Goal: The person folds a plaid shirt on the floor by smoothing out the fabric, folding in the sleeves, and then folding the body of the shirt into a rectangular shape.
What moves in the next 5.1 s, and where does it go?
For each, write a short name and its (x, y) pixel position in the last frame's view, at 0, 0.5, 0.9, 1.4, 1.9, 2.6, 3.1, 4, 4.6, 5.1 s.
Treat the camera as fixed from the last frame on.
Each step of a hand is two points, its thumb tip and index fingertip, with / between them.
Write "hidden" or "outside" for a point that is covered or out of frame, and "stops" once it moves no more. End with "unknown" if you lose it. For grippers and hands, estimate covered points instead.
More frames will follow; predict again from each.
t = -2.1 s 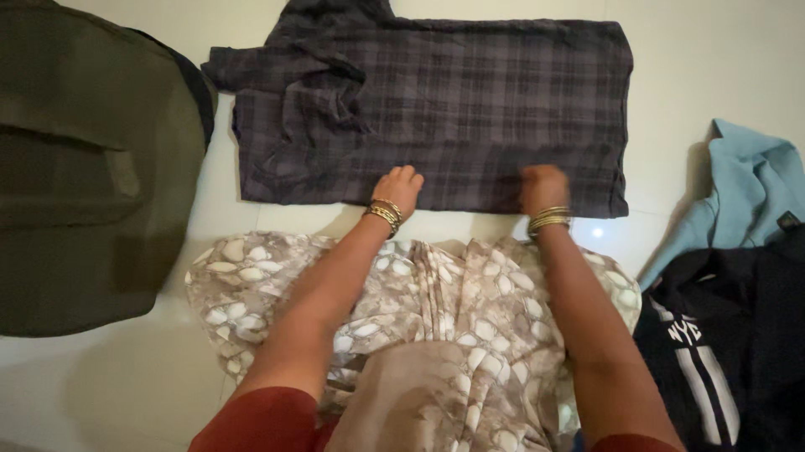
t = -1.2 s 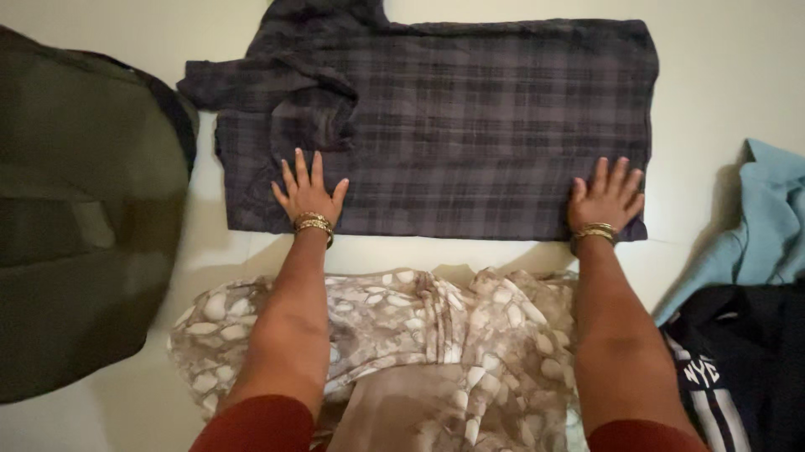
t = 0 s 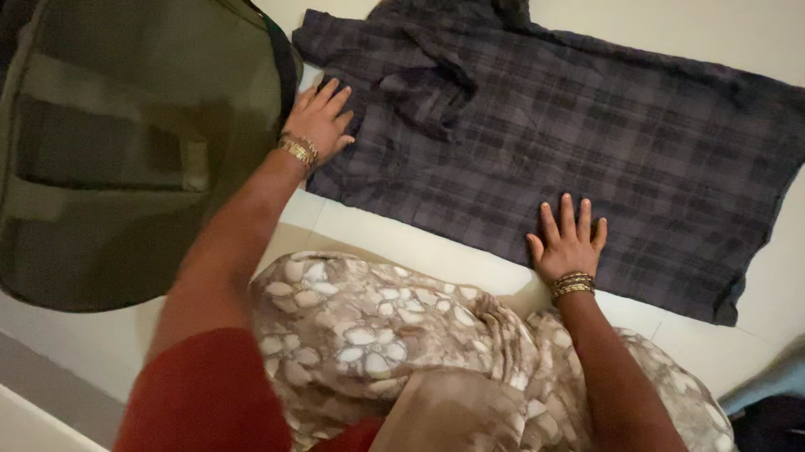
dark plaid shirt: (535, 148) (525, 144) (523, 142) (523, 143) (523, 144) (520, 144) (517, 144) (512, 144) (516, 141) (520, 147)
left hand: (353, 144)/(355, 112) (335, 166)/(326, 167) (332, 160)/(314, 172) (414, 241)/(427, 202) (307, 178)/(297, 188) (314, 161)/(306, 171) (307, 182)/(303, 179) (303, 164)/(301, 158) (304, 180)/(304, 172) (400, 214)/(403, 170)

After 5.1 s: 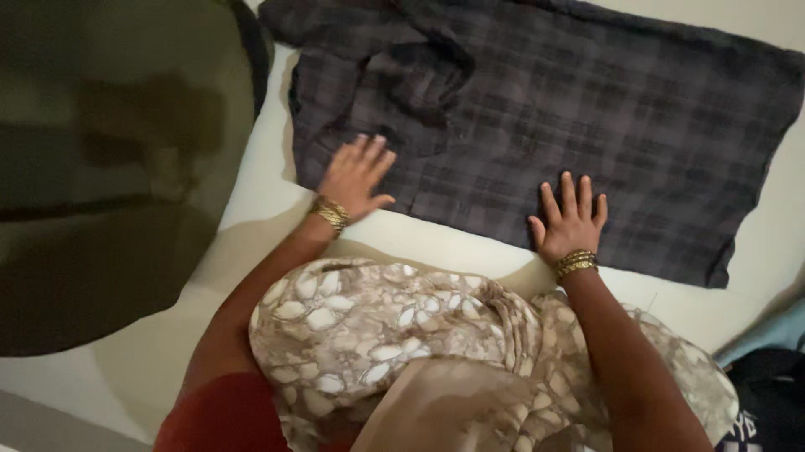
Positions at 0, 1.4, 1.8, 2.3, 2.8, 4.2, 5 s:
left hand: (393, 202)/(394, 154) (440, 177)/(417, 136) (438, 179)/(416, 139) (492, 179)/(492, 137) (507, 171)/(510, 132) (501, 172)/(502, 136) (496, 169)/(501, 130)
right hand: (532, 217)/(546, 184) (661, 221)/(696, 201) (660, 231)/(694, 220) (472, 154)/(485, 118) (515, 32)/outside (513, 107)/(521, 65) (501, 162)/(508, 118)

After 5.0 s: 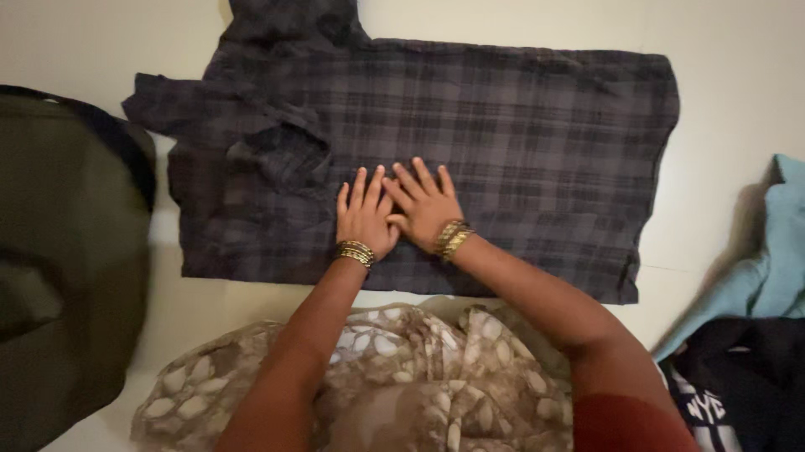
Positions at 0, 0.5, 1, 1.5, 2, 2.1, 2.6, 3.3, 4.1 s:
left hand: (396, 219)/(392, 182) (402, 219)/(397, 183) (377, 173)/(365, 143) (234, 180)/(200, 152) (259, 76)/(233, 37) (250, 65)/(217, 25) (357, 58)/(363, 32) (302, 73)/(273, 28) (259, 79)/(217, 49)
right hand: (397, 214)/(394, 171) (590, 173)/(625, 149) (464, 224)/(476, 190) (466, 224)/(478, 190) stops

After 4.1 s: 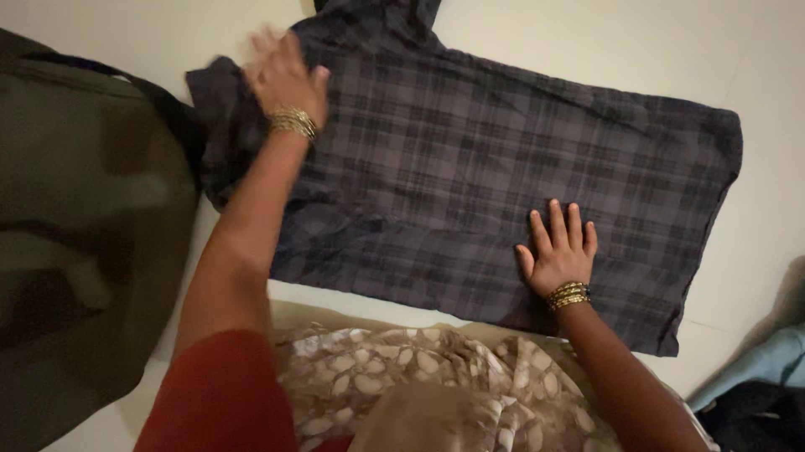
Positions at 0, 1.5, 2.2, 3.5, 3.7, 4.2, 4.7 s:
dark plaid shirt: (453, 180) (450, 177) (455, 167) (466, 183) (477, 191) (503, 243) (505, 239)
left hand: (327, 73)/(289, 38) (493, 136)/(492, 86) (372, 101)/(344, 57) (473, 241)/(468, 196) (424, 231)/(412, 187) (484, 342)/(465, 297) (290, 263)/(255, 241)
right hand: (519, 245)/(534, 213) (474, 144)/(478, 109) (658, 125)/(707, 99) (480, 256)/(491, 221) (625, 260)/(661, 238) (499, 338)/(517, 302) (483, 371)/(468, 342)

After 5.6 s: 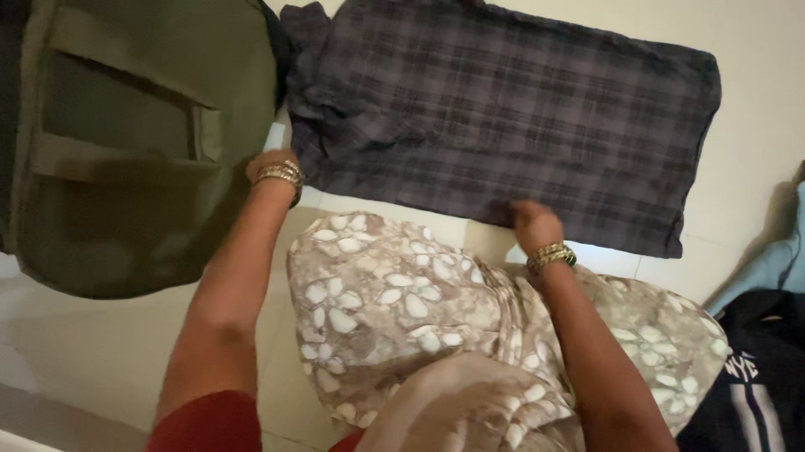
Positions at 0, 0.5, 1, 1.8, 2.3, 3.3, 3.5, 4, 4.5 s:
dark plaid shirt: (493, 113) (460, 81) (484, 90) (491, 82) (483, 89) (498, 82) (493, 89) (495, 81) (484, 96)
left hand: (298, 163)/(293, 159) (451, 148)/(429, 125) (445, 145)/(419, 118) (478, 167)/(479, 132) (478, 166)/(479, 132) (476, 168)/(478, 134) stops
right hand: (521, 215)/(513, 206) (470, 174)/(473, 144) (659, 166)/(694, 157) (520, 77)/(535, 46) (682, 55)/(706, 34) (740, 7)/outside (723, 17)/(738, 4) (505, 110)/(508, 80) (586, 152)/(626, 127)

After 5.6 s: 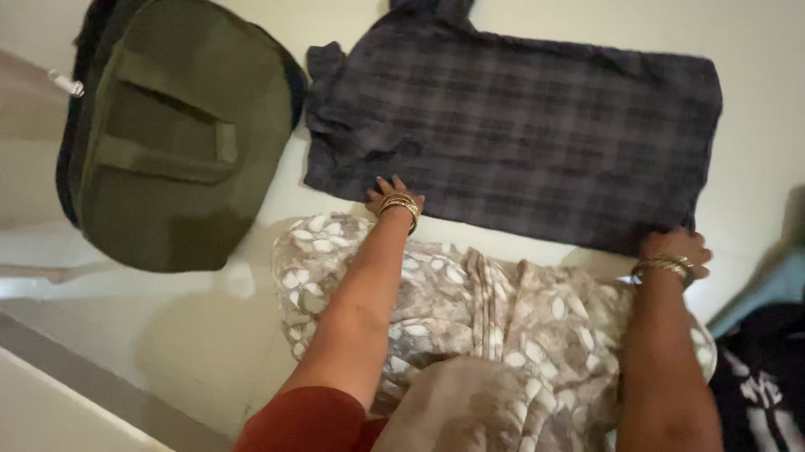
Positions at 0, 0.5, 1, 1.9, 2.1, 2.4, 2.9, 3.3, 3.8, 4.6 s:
dark plaid shirt: (503, 128) (457, 116) (457, 105) (447, 100) (448, 99) (447, 95) (446, 94) (462, 106) (460, 104) (481, 109)
left hand: (425, 197)/(395, 173) (332, 155)/(315, 142) (291, 162)/(281, 157) (298, 146)/(294, 145) (357, 169)/(358, 170) (369, 184)/(381, 164) (299, 168)/(294, 134) (449, 179)/(446, 160) (442, 167)/(431, 135) (450, 165)/(437, 132)
right hand: (642, 231)/(662, 233) (444, 231)/(464, 198) (451, 232)/(473, 189) (452, 231)/(474, 188) (453, 232)/(474, 189) (453, 230)/(475, 186) (453, 228)/(474, 185) (442, 186)/(453, 162) (556, 167)/(575, 143) (512, 172)/(528, 145)

